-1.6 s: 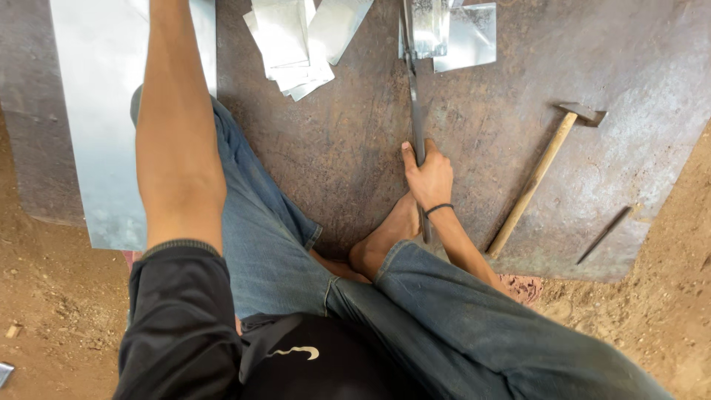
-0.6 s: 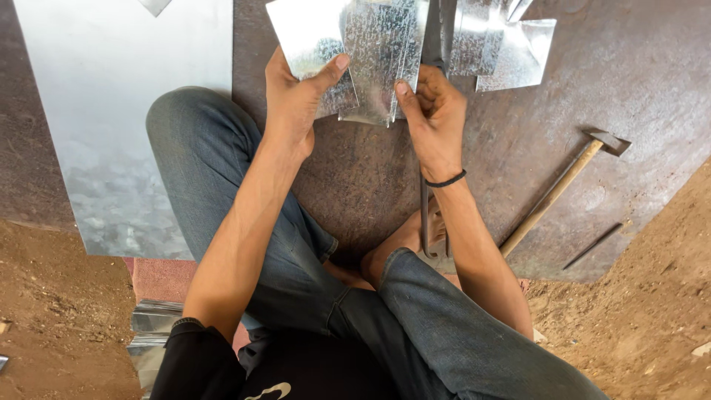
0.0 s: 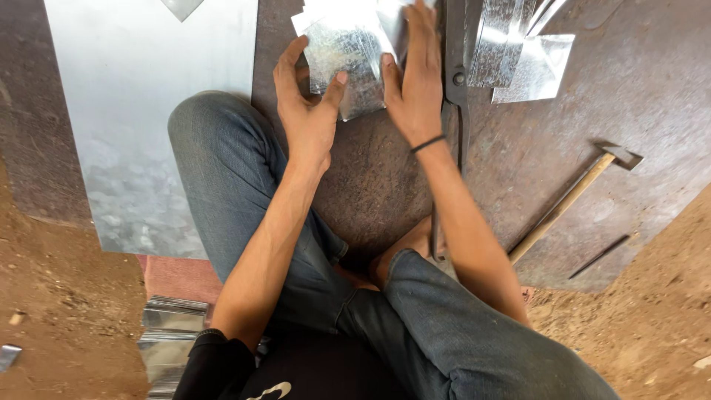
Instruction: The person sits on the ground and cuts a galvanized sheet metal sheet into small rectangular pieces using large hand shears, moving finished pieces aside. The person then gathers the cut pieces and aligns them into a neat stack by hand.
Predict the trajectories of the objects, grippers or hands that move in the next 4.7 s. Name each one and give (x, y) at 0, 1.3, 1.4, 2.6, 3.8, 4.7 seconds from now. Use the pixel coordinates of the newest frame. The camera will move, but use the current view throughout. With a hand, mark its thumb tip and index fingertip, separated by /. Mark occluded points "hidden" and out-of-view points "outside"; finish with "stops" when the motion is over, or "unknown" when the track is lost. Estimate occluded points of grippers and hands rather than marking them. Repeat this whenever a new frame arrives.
stack of cut rectangular metal pieces: (347, 58) (347, 60) (349, 59) (383, 19) (337, 81) (357, 85)
bunch of shiny metal offcuts: (515, 53) (515, 53) (515, 53) (515, 53) (510, 40) (603, 30)
thin curved metal strip: (548, 16) (548, 16) (548, 16) (548, 16) (548, 16) (648, 8)
left hand: (340, 78)/(303, 40) (337, 67)/(311, 38) (337, 66)/(312, 39) (362, 53)/outside (396, 67)/(371, 63) (405, 70)/(373, 61)
right hand: (388, 53)/(410, 12) (346, 61)/(383, 9) (346, 56)/(374, 13) (403, 49)/outside (475, 74)/(492, 41) (627, 23)/(666, 18)

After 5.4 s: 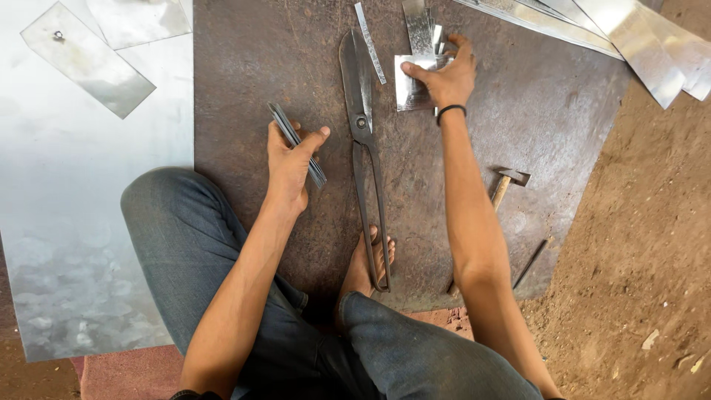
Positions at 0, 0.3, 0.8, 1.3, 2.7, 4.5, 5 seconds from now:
stack of cut rectangular metal pieces: (298, 143) (300, 142) (288, 130) (273, 130) (280, 130) (277, 116) (282, 96)
thin curved metal strip: (461, 69) (443, 64) (403, 54) (403, 54) (407, 50) hidden hidden
left hand: (324, 133)/(298, 126) (328, 130)/(302, 125) (313, 110)/(288, 116) (298, 110)/(275, 116) (302, 111)/(280, 110) (299, 104)/(272, 106) (242, 93)/(197, 78)
right hand: (404, 68)/(450, 39) (412, 65)/(431, 48) unknown

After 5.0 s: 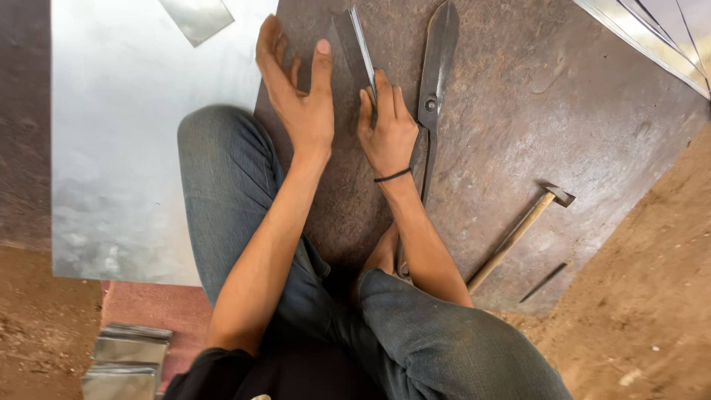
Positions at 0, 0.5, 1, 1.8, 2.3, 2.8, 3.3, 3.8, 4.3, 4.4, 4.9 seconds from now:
stack of cut rectangular metal pieces: (360, 58) (367, 80) (396, 112) (474, 396) (426, 375) (437, 373) (446, 375) (449, 372) (467, 377) stops
left hand: (326, 46)/(279, 19) (396, 66)/(379, 23) (407, 99)/(348, 54) outside/(479, 325) outside/(428, 300) outside/(438, 300) outside/(444, 306) outside/(439, 296) outside/(444, 312) stops
right hand: (367, 88)/(381, 65) (357, 124)/(383, 90) (388, 144)/(398, 129) outside/(474, 351) (433, 387)/(413, 331) (438, 380)/(419, 322) (444, 373)/(426, 323) (469, 366)/(451, 325) (443, 382)/(434, 321) (443, 379)/(435, 322) (445, 369)/(436, 321)

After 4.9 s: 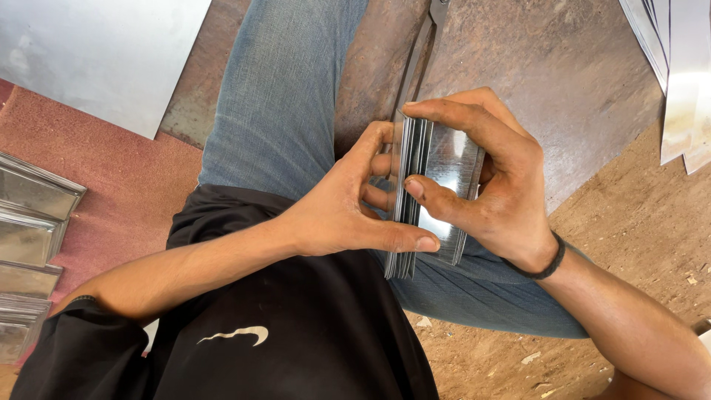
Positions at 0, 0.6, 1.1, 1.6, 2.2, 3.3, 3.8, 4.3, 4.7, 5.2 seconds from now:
stack of cut rectangular metal pieces: (433, 193) (432, 187) (430, 192) (432, 187) (431, 177) (383, 169) outside outside outside outside
left hand: (422, 245)/(418, 141) (418, 238)/(415, 138) (416, 244)/(414, 140) (419, 239)/(416, 136) (423, 240)/(417, 131) (404, 205)/(390, 108) (81, 238)/outside (8, 252)/outside (18, 240)/outside (29, 240)/(11, 260)
right hand: (411, 186)/(417, 114) (440, 149)/(436, 90) (399, 200)/(412, 120) (405, 198)/(416, 117) (397, 201)/(413, 104) (374, 241)/(390, 36) (293, 175)/(78, 66) (306, 85)/outside (315, 81)/outside (308, 78)/outside

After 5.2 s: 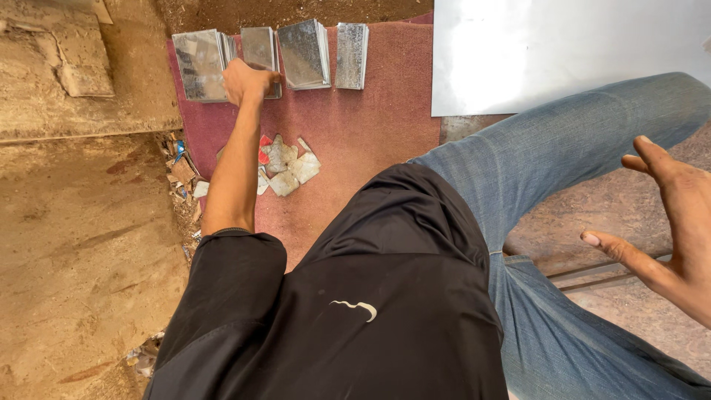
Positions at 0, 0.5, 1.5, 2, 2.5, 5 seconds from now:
left hand: (280, 77)/(257, 72) (280, 45)/(267, 12) (284, 75)/(249, 19) (285, 100)/(237, 29) (454, 83)/(454, 49) (642, 113)/(669, 93)
right hand: (598, 239)/(644, 146) (597, 237)/(635, 154) (595, 245)/(628, 163) (592, 245)/(628, 166) (679, 273)/outside outside

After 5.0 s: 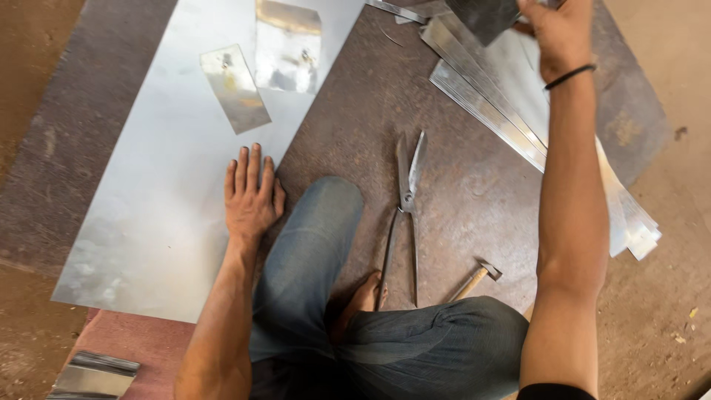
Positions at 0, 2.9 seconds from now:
left hand: (274, 182)/(267, 159) outside

